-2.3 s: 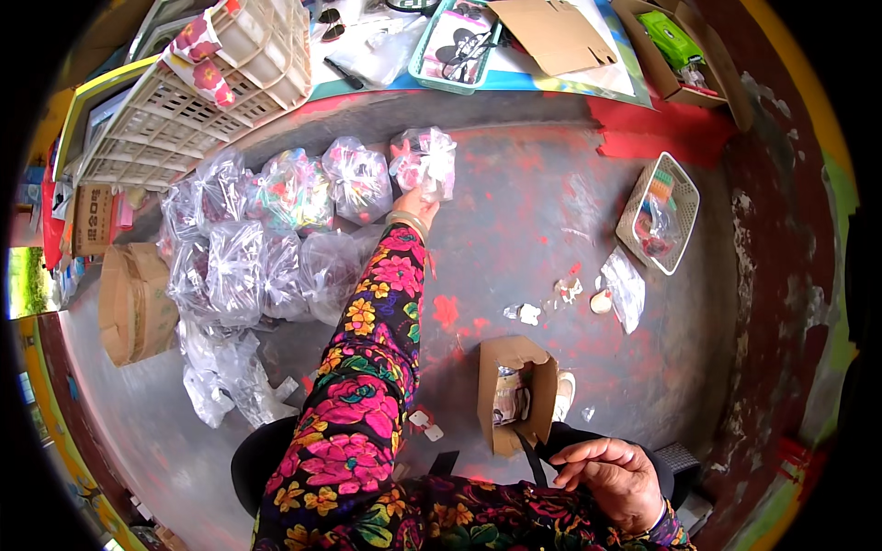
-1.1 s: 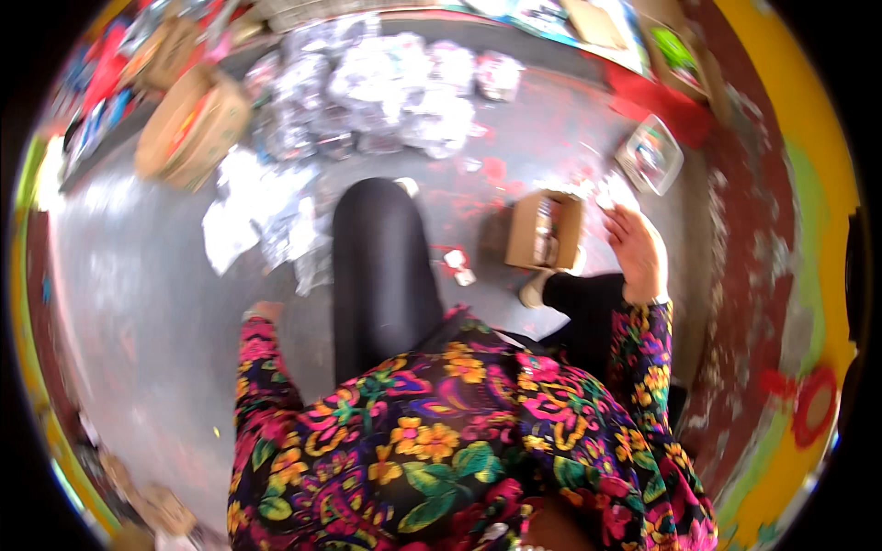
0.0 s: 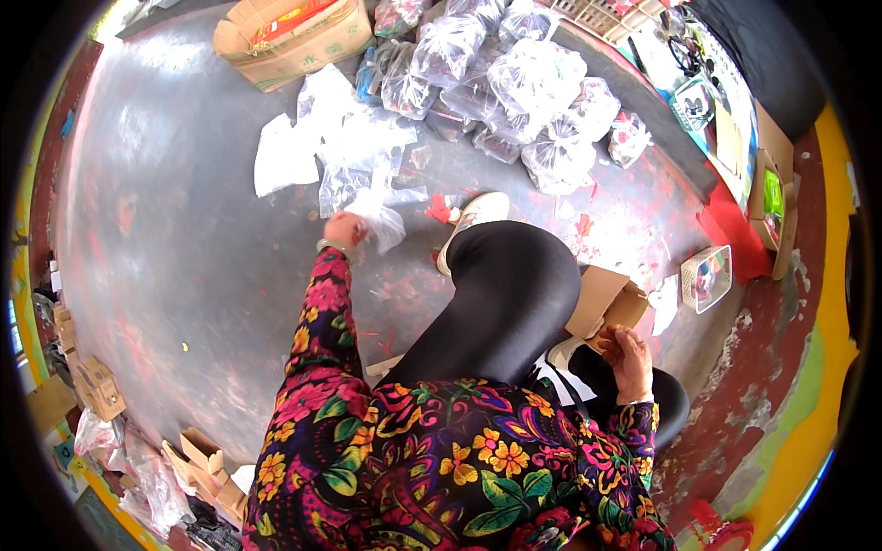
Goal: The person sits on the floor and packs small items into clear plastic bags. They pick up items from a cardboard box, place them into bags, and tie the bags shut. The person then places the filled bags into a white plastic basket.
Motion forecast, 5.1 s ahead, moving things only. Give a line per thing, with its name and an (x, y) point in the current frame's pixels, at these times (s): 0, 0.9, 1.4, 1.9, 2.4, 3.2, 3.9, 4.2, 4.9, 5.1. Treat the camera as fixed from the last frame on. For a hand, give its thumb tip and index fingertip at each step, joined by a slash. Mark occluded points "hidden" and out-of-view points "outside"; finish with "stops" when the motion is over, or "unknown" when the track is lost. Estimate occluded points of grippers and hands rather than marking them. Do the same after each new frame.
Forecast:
clear plastic bag: (379, 218) (684, 286) (664, 269) (666, 287) (703, 294) (706, 273) (690, 257) (674, 260) (665, 306) (660, 307)
left hand: (356, 217)/(357, 216) (705, 222)/(716, 220) (662, 227)/(669, 223) (665, 225)/(671, 229) (682, 277)/(667, 273) (699, 250)/(707, 242) (688, 191)/(694, 194) (682, 214)/(687, 217) (684, 298)/(676, 299) (679, 291)/(670, 292)
right hand: (622, 331)/(613, 328) (648, 332)/(717, 295) (703, 339)/(710, 307) (679, 310)/(680, 299) (715, 341)/(706, 320) (716, 357)/(681, 334) (589, 357)/(594, 353) (700, 322)/(722, 314) (671, 297)/(664, 295) (677, 303)/(670, 300)

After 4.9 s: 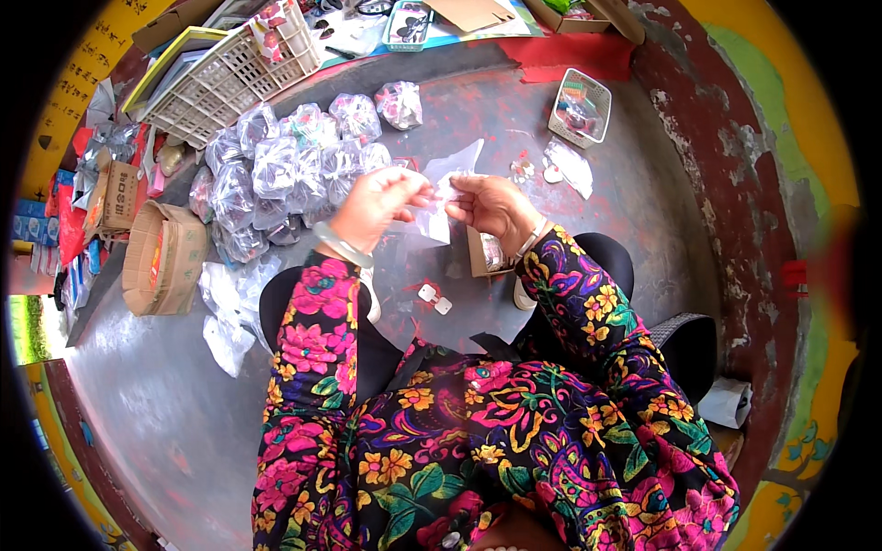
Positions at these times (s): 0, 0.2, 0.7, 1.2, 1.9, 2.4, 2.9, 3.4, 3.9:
clear plastic bag: (441, 193) (438, 200) (444, 194) (455, 218) (441, 157) (418, 172) (443, 209) (436, 203) (421, 185)
left hand: (415, 179)/(425, 184) (418, 177)/(424, 183) (408, 171)/(414, 175) (447, 200)/(440, 198) (369, 159)/(368, 161) (368, 151)/(362, 151) (426, 186)/(419, 172) (390, 190)/(390, 174) (342, 178)/(344, 168)
right hand: (455, 178)/(450, 183) (459, 176)/(453, 182) (456, 186)/(446, 190) (445, 182)/(449, 191) (502, 168)/(500, 169) (517, 147)/(520, 115) (451, 178)/(448, 171) (484, 163)/(479, 152) (505, 175)/(502, 165)

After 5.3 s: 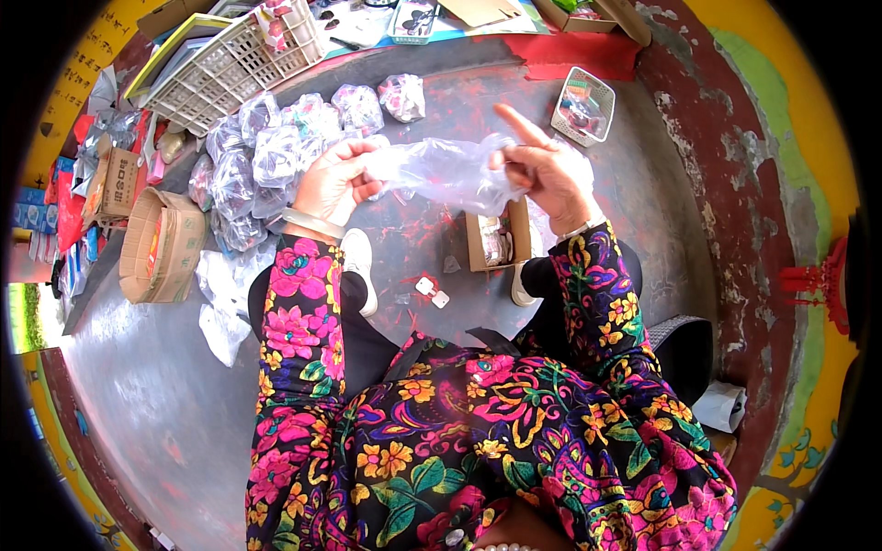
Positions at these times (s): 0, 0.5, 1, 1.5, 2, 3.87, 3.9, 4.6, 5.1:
clear plastic bag: (441, 171) (450, 200) (440, 194) (444, 198) (444, 208) (444, 209) (444, 209) (447, 200) (454, 199)
left hand: (364, 156)/(375, 148) (420, 190)/(423, 170) (394, 164)/(398, 154) (417, 166)/(417, 159) (416, 176)/(422, 173) (427, 164)/(433, 170) (426, 162)/(432, 168) (434, 177)/(436, 178) (443, 187)/(446, 189)
right hand: (510, 150)/(497, 117) (461, 175)/(463, 183) (458, 179)/(464, 183) (470, 157)/(464, 157) (454, 168)/(449, 171) (455, 184)/(459, 181) (454, 182)/(459, 180) (453, 182)/(450, 178) (455, 180)/(458, 169)

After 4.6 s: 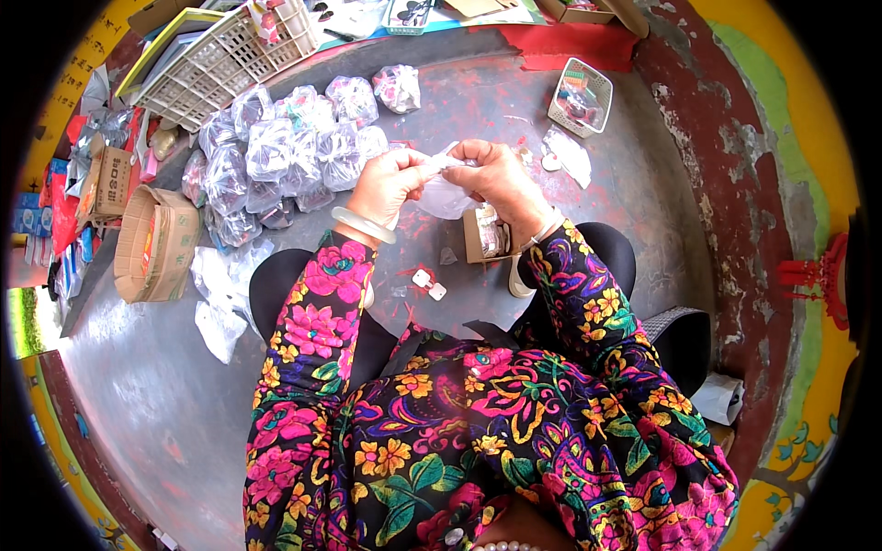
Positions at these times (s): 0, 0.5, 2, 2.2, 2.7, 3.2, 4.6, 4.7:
left hand: (431, 168)/(432, 169) (440, 178)/(443, 180) (433, 166)/(434, 164) (429, 166)/(432, 163) (434, 167)/(441, 166) (422, 162)/(424, 160) (367, 163)/(364, 167) (369, 169)/(367, 176)
right hand: (450, 173)/(447, 169) (452, 170)/(456, 160) (455, 161)/(457, 167) (452, 163)/(454, 169) (450, 169)/(455, 168) (452, 168)/(459, 164) (510, 160)/(504, 158) (514, 164)/(507, 163)

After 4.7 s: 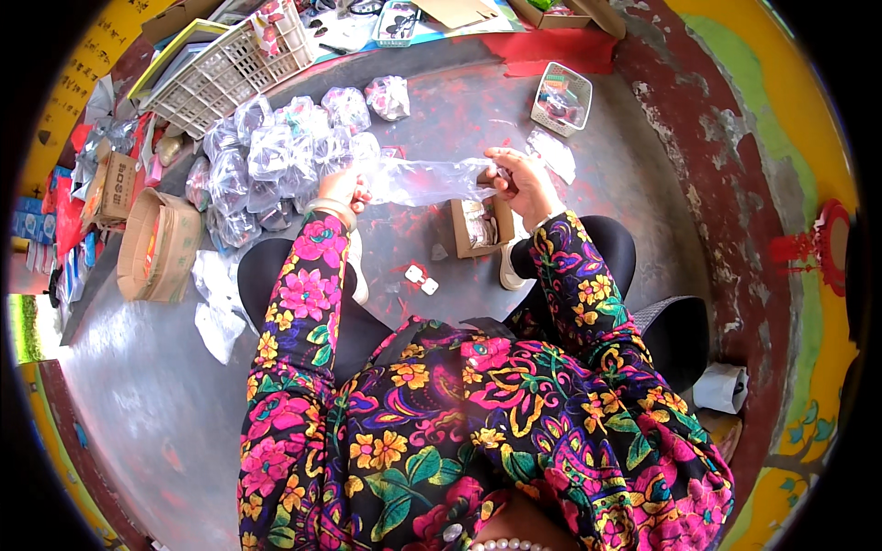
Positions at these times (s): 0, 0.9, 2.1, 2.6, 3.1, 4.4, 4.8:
clear plastic bag: (425, 180) (410, 165) (418, 216) (413, 190) (421, 194) (419, 238) (401, 235)
card of small shiny ornaments: hidden hidden (477, 205) (480, 207) (500, 190) (430, 235) (408, 232)
left hand: (364, 168)/(363, 174) (381, 211)/(382, 199) (367, 201)/(376, 210) (387, 201)/(397, 210) (391, 202)/(400, 211) (397, 238)/(408, 243) (393, 235)/(403, 240)
right hand: (497, 155)/(491, 155) (454, 198)/(452, 198) (484, 218)/(491, 210) (483, 220)/(494, 215) (497, 203)/(503, 198) (422, 246)/(421, 247) (412, 264)/(412, 262)

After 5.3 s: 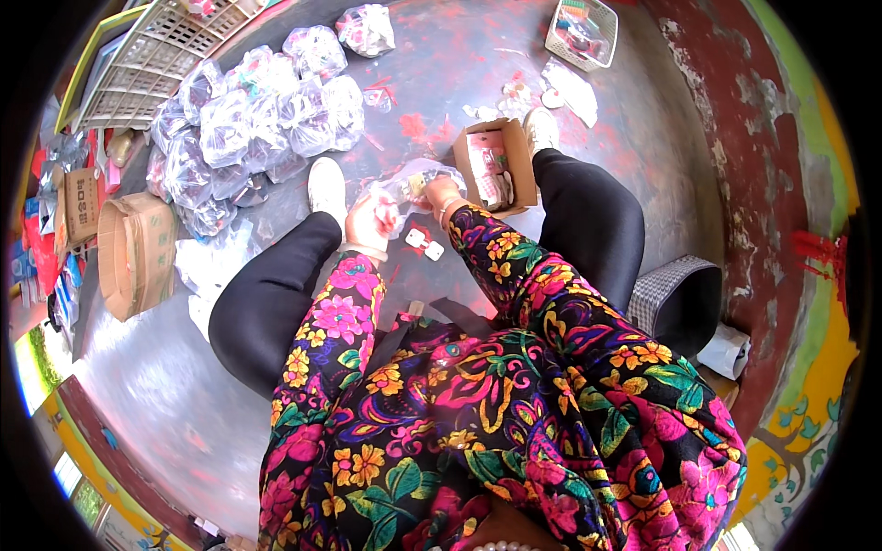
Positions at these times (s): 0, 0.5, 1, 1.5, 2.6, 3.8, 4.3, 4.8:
clear plastic bag: (409, 187) (413, 194) (433, 211) (440, 209) (433, 207) (413, 208) (412, 206) (401, 212)
card of small shiny ornaments: (416, 185) (419, 202) (428, 210) (438, 214) (431, 209) hidden hidden hidden
pale pink flat packet: (485, 149) (485, 149) (485, 149) (486, 149) (503, 134) (416, 213) (411, 215) hidden
left hand: (374, 195)/(386, 196) (369, 199)/(380, 201) (384, 195)/(395, 202) (392, 198)/(404, 207) (389, 189)/(401, 199) (378, 203)/(388, 205) (379, 203)/(387, 205) (368, 207)/(376, 209)
right hand: (419, 184)/(418, 186) (438, 190)/(440, 191) (504, 154)/(501, 157) (477, 175)/(487, 155) (514, 138)/(515, 128) (430, 211)/(431, 208) (420, 220)/(421, 217) (411, 217)/(415, 215)

